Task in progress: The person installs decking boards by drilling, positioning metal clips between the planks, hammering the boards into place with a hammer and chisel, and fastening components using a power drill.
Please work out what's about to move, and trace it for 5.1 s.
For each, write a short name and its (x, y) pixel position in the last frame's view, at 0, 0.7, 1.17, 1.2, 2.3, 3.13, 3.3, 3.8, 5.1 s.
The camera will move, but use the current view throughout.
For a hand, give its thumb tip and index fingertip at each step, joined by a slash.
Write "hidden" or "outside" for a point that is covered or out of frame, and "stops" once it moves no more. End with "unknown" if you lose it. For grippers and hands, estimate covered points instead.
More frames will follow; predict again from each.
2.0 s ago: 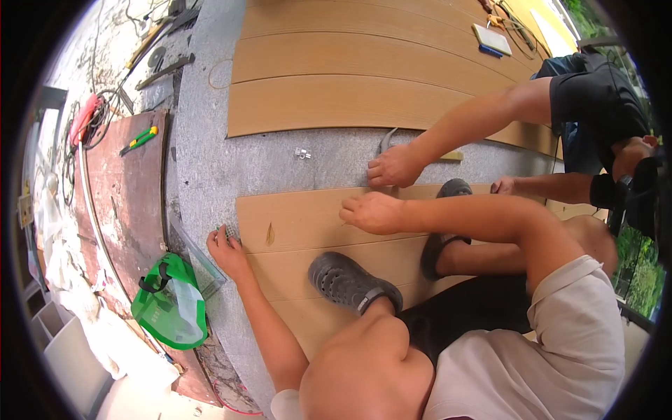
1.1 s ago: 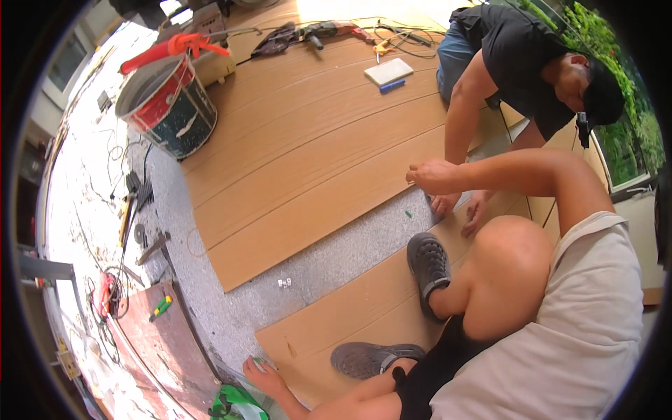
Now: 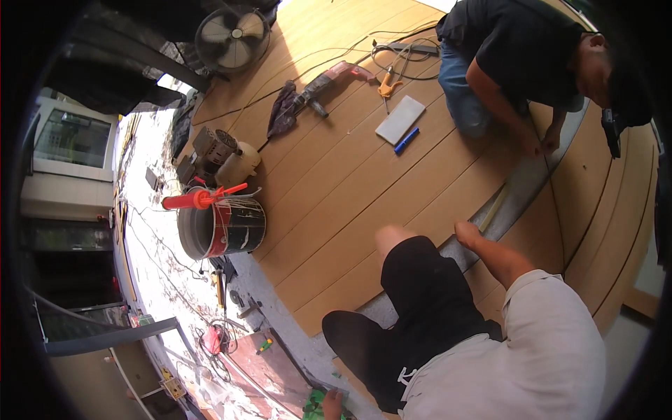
red and grey hammer drill: (320, 84) (320, 84) (320, 84) (331, 80) (378, 153) (333, 386) (319, 394) (303, 376) (283, 376)
left hand: (339, 391)/(334, 386) (363, 365)/(367, 370) (353, 347)/(357, 353) (352, 346)/(356, 352) (340, 255)/(366, 252) (364, 349)/(369, 351) (357, 351)/(361, 351) (344, 323)/(337, 318) (279, 388)/(278, 364)
right hand: (458, 230)/(458, 231) (407, 123)/(406, 122) (373, 86)/(378, 78) (373, 87)/(379, 78) (460, 195)/(461, 188) (433, 369)/(427, 325) (375, 403)/(373, 361) (313, 396)/(288, 374) (291, 367)/(280, 352)

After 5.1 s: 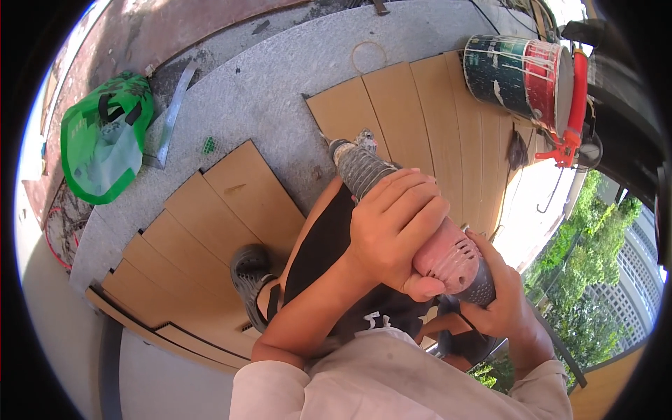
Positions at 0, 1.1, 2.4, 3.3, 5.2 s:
red and grey hammer drill: (415, 226) (413, 220) (403, 212) (409, 211) (399, 195)
left hand: (450, 291)/(437, 203) (438, 274)/(425, 183) (418, 258)/(411, 175) (427, 255)/(415, 176) (411, 236)/(400, 158)
right hand: (471, 298)/(468, 232) (468, 284)/(465, 212) (451, 276)/(448, 200) (455, 277)/(453, 205) (444, 261)/(442, 185)

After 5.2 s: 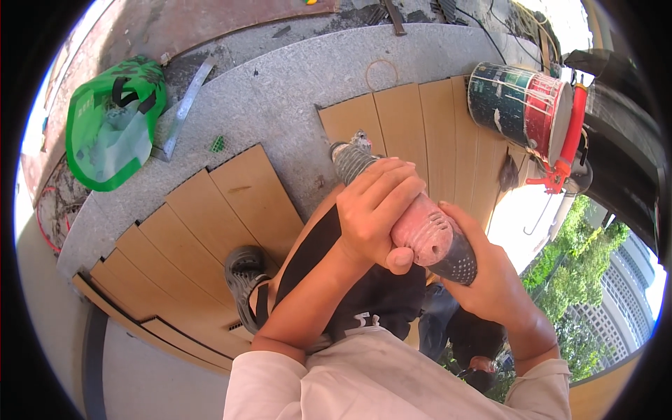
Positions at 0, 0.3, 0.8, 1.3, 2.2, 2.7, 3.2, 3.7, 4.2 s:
red and grey hammer drill: (407, 213) (407, 210) (403, 210) (403, 208) (402, 206) (398, 198) (393, 195) (388, 188) (389, 181)
left hand: (422, 251)/(413, 181) (421, 247)/(411, 177) (408, 249)/(407, 178) (405, 244)/(406, 176) (394, 240)/(401, 172) (392, 223)/(398, 166) (381, 214)/(391, 162) (391, 193)/(385, 155) (384, 193)/(386, 150)
right hand: (442, 273)/(445, 207) (445, 269)/(446, 200) (441, 268)/(442, 199) (440, 264)/(442, 196) (435, 261)/(437, 194) (436, 255)/(433, 191) (427, 245)/(426, 182) (419, 237)/(421, 173) (423, 226)/(421, 166)

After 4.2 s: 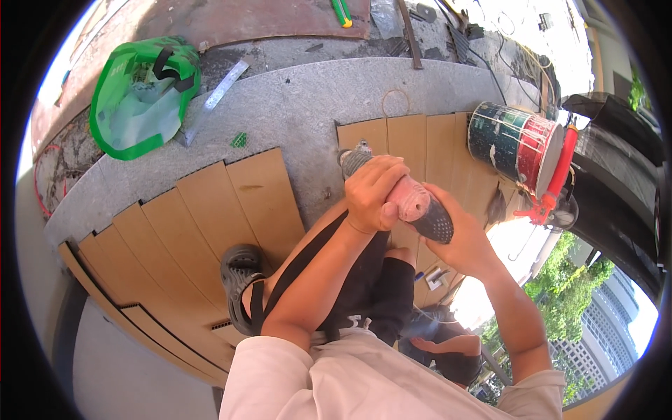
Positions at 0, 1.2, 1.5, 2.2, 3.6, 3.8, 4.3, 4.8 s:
red and grey hammer drill: (401, 193) (404, 189) (444, 201) (457, 263) (445, 217) (444, 217) (448, 212) (448, 212)
orange air blow gun: hidden hidden hidden hidden (457, 258) (455, 259) (467, 288) (436, 339)
left hand: (400, 201)/(401, 167) (396, 199)/(409, 174) (462, 232)/(462, 200) (455, 263)/(455, 245) (410, 173)/(410, 169) (411, 175)/(408, 172) (398, 173)/(394, 161) (212, 205)/(208, 204)
right hand: (425, 236)/(429, 184) (443, 249)/(439, 196) (482, 277)/(489, 221) (477, 334)/(473, 313) (442, 244)/(440, 243) (443, 253)/(443, 255) (448, 289)/(444, 288) (419, 335)/(432, 336)

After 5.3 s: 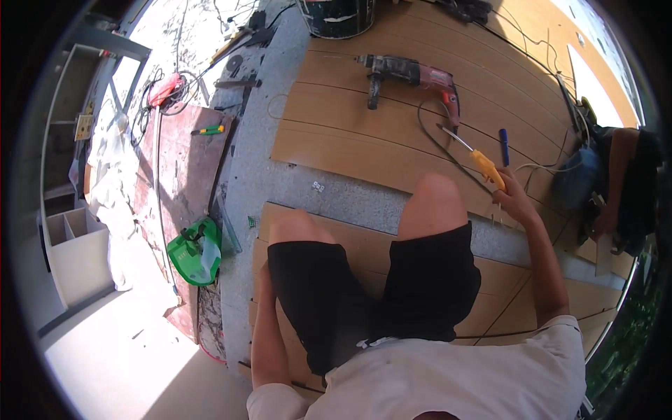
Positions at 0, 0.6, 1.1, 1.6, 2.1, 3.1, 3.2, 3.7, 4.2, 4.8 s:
orange air blow gun: (485, 166) (344, 184) (331, 181) (324, 181) (338, 183) (351, 200) (347, 196) (390, 188) (408, 214) (416, 213)
left hand: (287, 263)/(283, 262) (305, 273)/(304, 272) (304, 277)/(305, 276) (302, 276)/(305, 275) (302, 275)/(305, 275) (303, 275)/(306, 275) (304, 275)/(306, 275) (297, 282)/(297, 280) (273, 253)/(268, 246) (263, 226)/(258, 221)
right hand: (497, 192)/(492, 181) (362, 190)/(358, 180) (343, 195)/(350, 187) (336, 192)/(344, 186) (349, 195)/(356, 190) (363, 209)/(368, 203) (358, 208)/(363, 202) (402, 201)/(403, 181) (424, 221)/(420, 204) (445, 229)/(440, 212)

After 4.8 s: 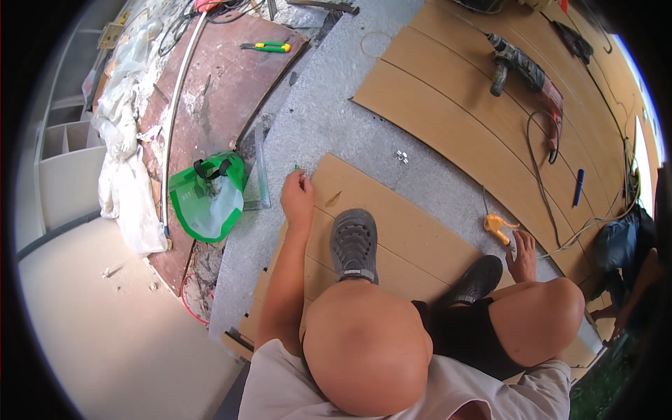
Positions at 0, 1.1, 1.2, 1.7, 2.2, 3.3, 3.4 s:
strip of green wall plugs: (298, 169) (366, 154) (370, 158) (368, 164) (313, 153) hidden hidden
single green wall plug: hidden hidden hidden hidden (380, 132) (376, 116) (375, 116)
left hand: (307, 182)/(302, 173) (366, 177)/(367, 150) (370, 180)/(370, 152) (368, 182)/(365, 160) (318, 163)/(309, 147) unknown
right hand: (508, 250)/(512, 231) (377, 158)/(379, 150) (379, 161)/(381, 156) (380, 163)/(385, 166) (382, 135)/(386, 132) (383, 121)/(381, 120) (382, 119)/(381, 118)

